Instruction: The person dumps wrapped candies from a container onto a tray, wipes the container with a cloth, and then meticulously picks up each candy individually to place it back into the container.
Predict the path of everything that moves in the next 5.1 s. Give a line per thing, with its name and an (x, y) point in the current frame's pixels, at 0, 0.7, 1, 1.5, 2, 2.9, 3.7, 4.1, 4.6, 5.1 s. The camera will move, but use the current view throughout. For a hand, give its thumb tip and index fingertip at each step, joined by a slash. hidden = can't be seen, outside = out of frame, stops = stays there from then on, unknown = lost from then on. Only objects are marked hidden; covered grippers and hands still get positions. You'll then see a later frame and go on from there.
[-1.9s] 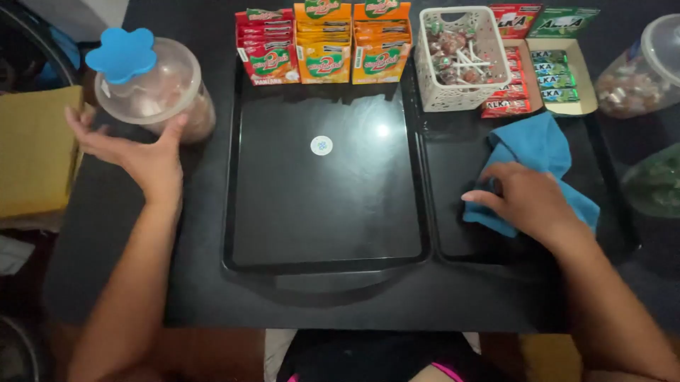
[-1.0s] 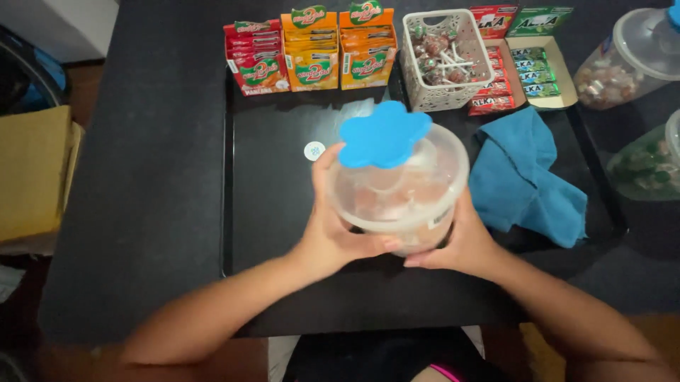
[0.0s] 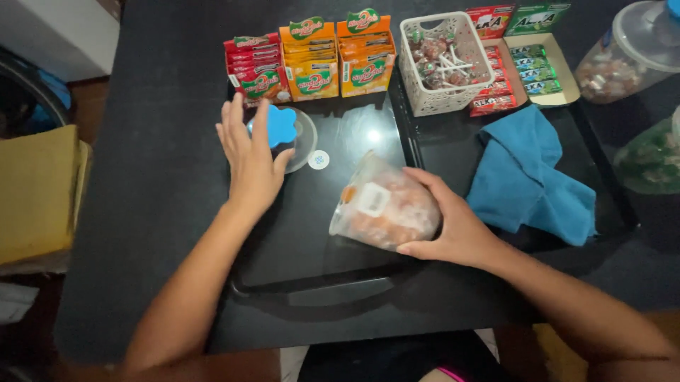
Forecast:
clear plastic container: (385, 207) (384, 140) (391, 138) (380, 153) (365, 163) (368, 133) (407, 186) (389, 139) (423, 167) (421, 168)
blue cloth: (528, 177) (528, 177) (528, 177) (521, 179) (390, 160) (446, 145) (414, 94) (454, 175) (437, 179) (432, 184)
bunch of wrapped orange candies: (387, 214) (344, 194) (350, 201) stops
left hand: (288, 151)/(265, 102) (324, 211)/(324, 160) (369, 208)/(365, 149) (374, 160)/(392, 136) (390, 231)/(363, 232) (400, 211)/(414, 138) (343, 204)/(377, 196) (339, 159)/(370, 156) (409, 216)/(370, 108) (391, 199)/(376, 111)
right hand: (398, 250)/(406, 163) (390, 150)/(400, 83) (427, 148)/(440, 72) (500, 188)/(505, 159) (390, 242)/(386, 151) (396, 174)/(389, 161) (433, 131)/(435, 115) (441, 172)/(440, 154) (451, 212)/(448, 191) (426, 209)/(420, 186)

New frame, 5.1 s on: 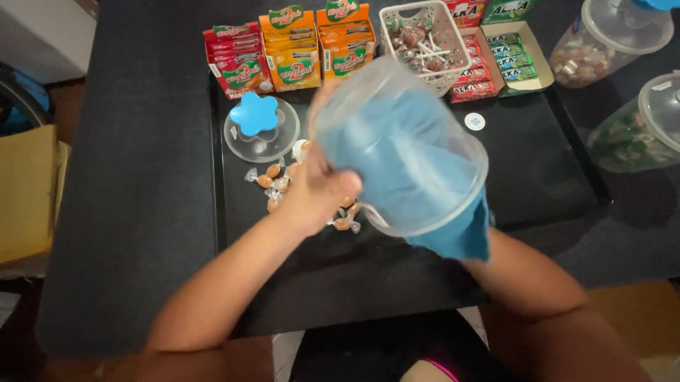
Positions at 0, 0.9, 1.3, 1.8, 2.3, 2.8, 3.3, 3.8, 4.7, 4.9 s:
clear plastic container: (399, 149) (365, 119) (350, 118) (345, 128) (383, 176) (398, 141) (379, 130) (399, 179) (388, 199) (381, 200)
blue cloth: (414, 170) (373, 173) (429, 128) (392, 107) (416, 114) (435, 91) (519, 119) (531, 142) stops
bunch of wrapped orange candies: (287, 183) (287, 183) (287, 183) (287, 183) (287, 183) (287, 183) (287, 183) (287, 183) (334, 142) (333, 133)
left hand: (369, 176)/(354, 92) (304, 117)/(375, 132) (301, 124)/(320, 112) (350, 152)/(344, 147) (351, 183)/(388, 155) (389, 199)/(393, 193) (345, 169)/(350, 191) (370, 214)/(404, 215) (352, 140)/(369, 132) (320, 164)/(319, 125)
right hand: (410, 195)/(404, 173) (329, 218)/(321, 177) (431, 111)/(438, 92) (334, 197)/(340, 126) (419, 123)/(402, 99) (435, 103)/(421, 101) (533, 126)/(542, 109) (415, 237)/(445, 123) (400, 246)/(418, 138) (419, 228)/(412, 144)

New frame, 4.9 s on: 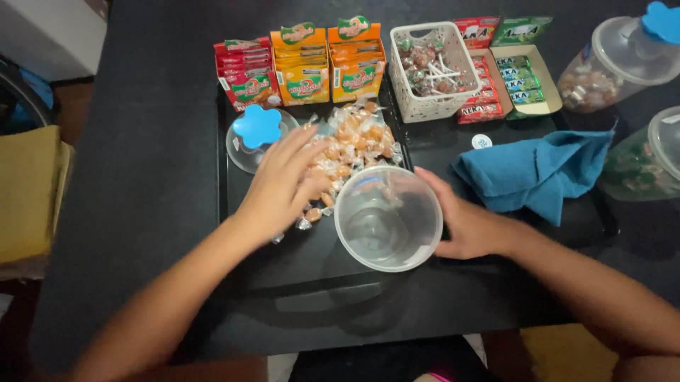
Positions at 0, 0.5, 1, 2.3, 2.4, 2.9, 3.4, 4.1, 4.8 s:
clear plastic container: (387, 220) (385, 219) (386, 220) (370, 214) stops
bunch of wrapped orange candies: (342, 154) (323, 162) (317, 153) stops
left hand: (327, 182)/(328, 144) (310, 217)/(305, 172) (374, 275)/(334, 165) (383, 265)/(347, 167) (383, 265)/(347, 163) (375, 266)/(341, 169) (373, 270)/(340, 170) stops
right hand: (425, 251)/(420, 166) (356, 166)/(336, 137) (366, 139)/(370, 125) (374, 148)/(357, 131) (359, 132)/(355, 126) (367, 143)/(353, 123) (365, 141)/(357, 127) (349, 154)/(349, 142) (350, 144)/(332, 135)

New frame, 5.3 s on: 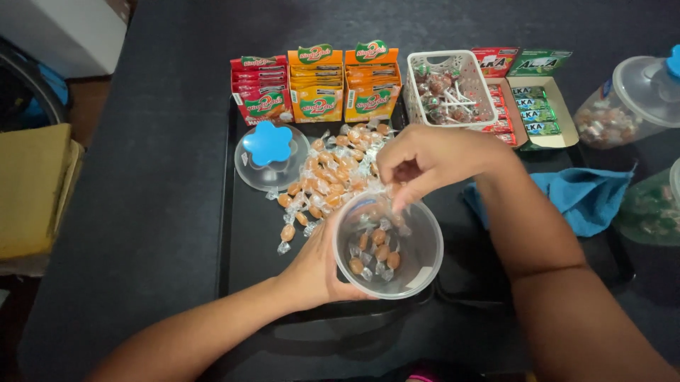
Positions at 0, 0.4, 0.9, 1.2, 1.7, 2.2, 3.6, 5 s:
right hand: (392, 215)/(395, 195) (388, 175)/(380, 155) (381, 171)/(379, 156) (375, 153)/(371, 140) (373, 172)/(371, 155) (381, 180)/(370, 168) (413, 196)/(382, 170) (372, 158)/(367, 136)

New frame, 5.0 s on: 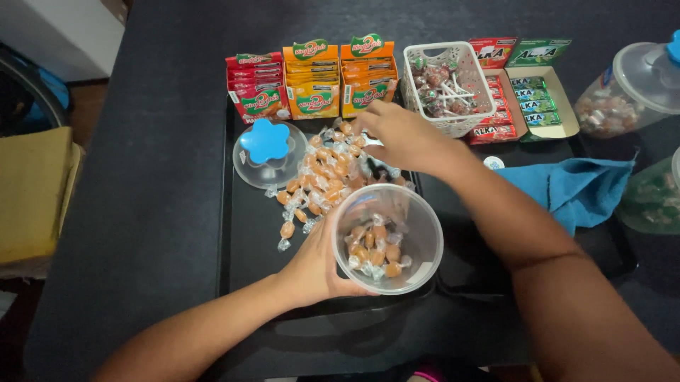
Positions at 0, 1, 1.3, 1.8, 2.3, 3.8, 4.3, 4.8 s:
right hand: (369, 153)/(364, 131) (407, 195)/(391, 182) (395, 203)/(346, 206) (365, 166)/(351, 144) (400, 198)/(389, 188) (377, 171)/(359, 168) (352, 175)/(330, 161) (374, 151)/(373, 151)

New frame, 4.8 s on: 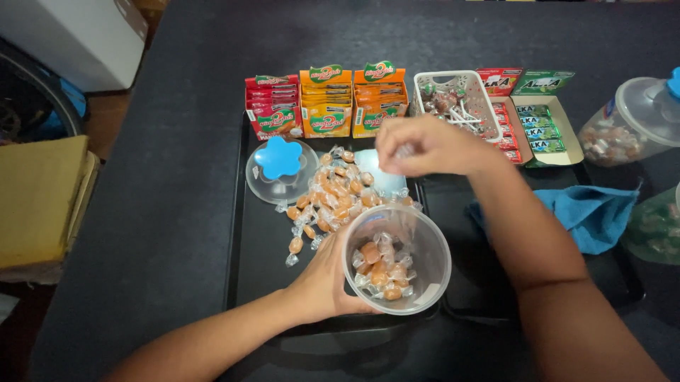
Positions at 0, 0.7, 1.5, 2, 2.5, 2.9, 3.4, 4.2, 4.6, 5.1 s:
right hand: (386, 170)/(385, 170) (363, 179)/(361, 156) (390, 163)/(385, 151) (358, 182)/(353, 169) (383, 200)/(375, 175) (353, 164)/(352, 161) (378, 178)/(379, 167) (382, 158)/(381, 141) (394, 198)/(385, 186) (422, 221)/(391, 208)

